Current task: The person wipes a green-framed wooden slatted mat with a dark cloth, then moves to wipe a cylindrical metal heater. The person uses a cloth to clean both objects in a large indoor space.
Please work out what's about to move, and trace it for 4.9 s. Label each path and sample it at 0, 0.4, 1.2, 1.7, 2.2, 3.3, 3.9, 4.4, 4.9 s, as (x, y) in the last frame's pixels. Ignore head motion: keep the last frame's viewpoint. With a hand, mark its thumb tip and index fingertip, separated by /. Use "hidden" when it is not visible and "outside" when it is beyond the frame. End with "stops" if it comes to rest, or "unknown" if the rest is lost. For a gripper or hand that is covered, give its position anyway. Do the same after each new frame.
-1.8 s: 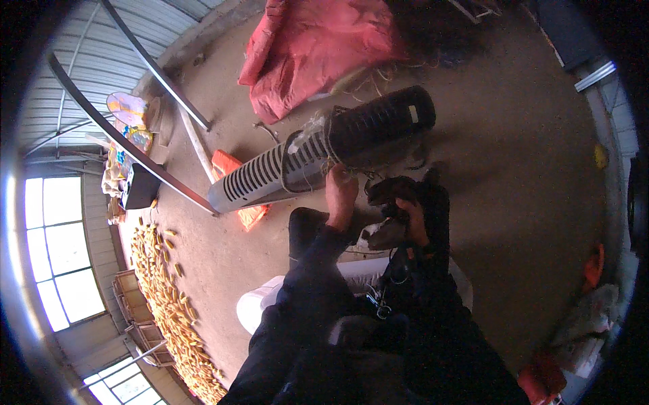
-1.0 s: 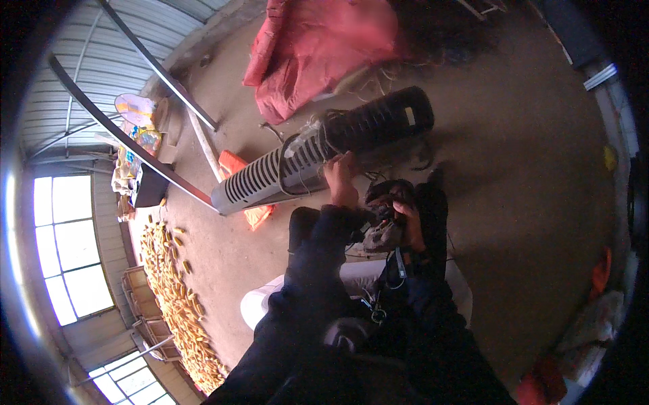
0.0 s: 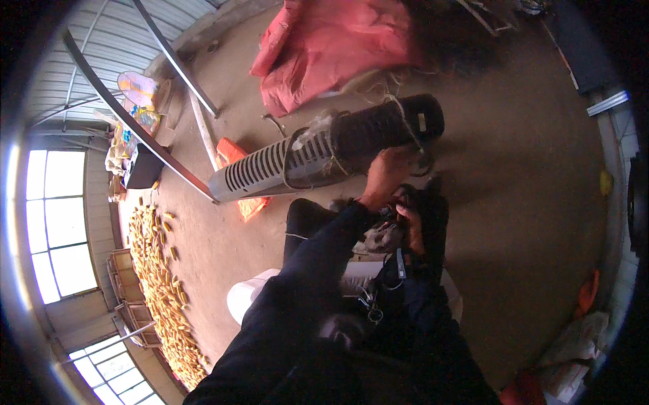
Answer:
dark crumpled cloth: (388, 223) (385, 216) (383, 217) (381, 217) (393, 217) (390, 213) (391, 213) (396, 211) (390, 214)
frayed rope with white plastic scraps: (380, 147) (330, 142) (336, 140) (337, 148) (342, 142) (357, 149) (354, 152) (368, 140) (365, 131)
left hand: (402, 161)/(399, 151) (325, 146)/(319, 141) (348, 137)/(339, 133) (389, 130)/(376, 118) (395, 154)/(390, 135) (355, 163)/(355, 160) (353, 169)/(355, 167) (370, 172)/(370, 167) (358, 144)/(359, 140)

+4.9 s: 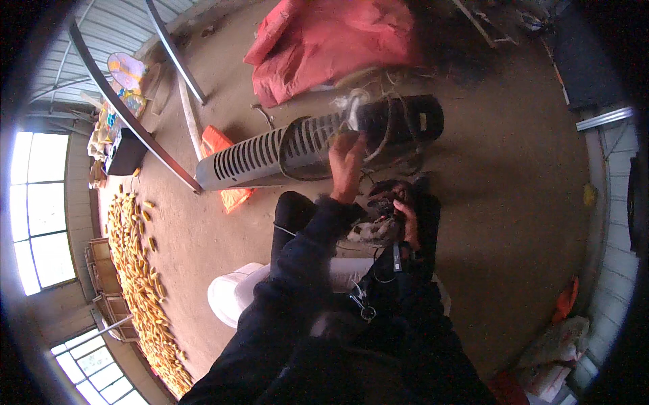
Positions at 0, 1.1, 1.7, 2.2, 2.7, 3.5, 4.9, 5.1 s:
dark crumpled cloth: (383, 212) (393, 215) (393, 225) (400, 227) (380, 218) (337, 224) (306, 227) (305, 227)
frayed rope with white plastic scraps: (370, 127) (403, 103) (405, 110) (405, 111) (399, 115) (399, 115) (400, 117) (409, 123)
left hand: (364, 139)/(364, 135) (428, 120)/(425, 104) (417, 161)/(418, 125) (410, 184)/(414, 152) (351, 194)/(355, 186) (328, 220)/(332, 194) (288, 226)/(299, 210) (288, 226)/(296, 209)
right hand: (397, 202)/(390, 196) (399, 201)/(392, 197) (406, 202)/(394, 196) (413, 208)/(409, 194) (389, 211)/(393, 193) (342, 196)/(337, 196) (403, 129)/(401, 130) (409, 135)/(414, 134)

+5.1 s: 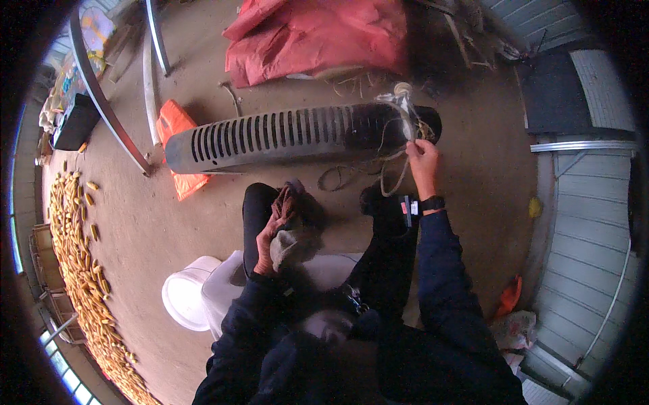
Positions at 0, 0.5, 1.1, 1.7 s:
dark crumpled cloth: (296, 223) (294, 224) (277, 179) (332, 107)
frayed rope with white plastic scraps: (410, 130) (398, 127) (393, 128) (395, 121)
left hand: (279, 222)/(284, 203) (272, 219)/(283, 206) (257, 169)/(269, 149) (345, 107)/(343, 86)
right hand: (406, 140)/(409, 140) (404, 132)/(408, 116) (404, 132)/(400, 112) (400, 136)/(397, 113)

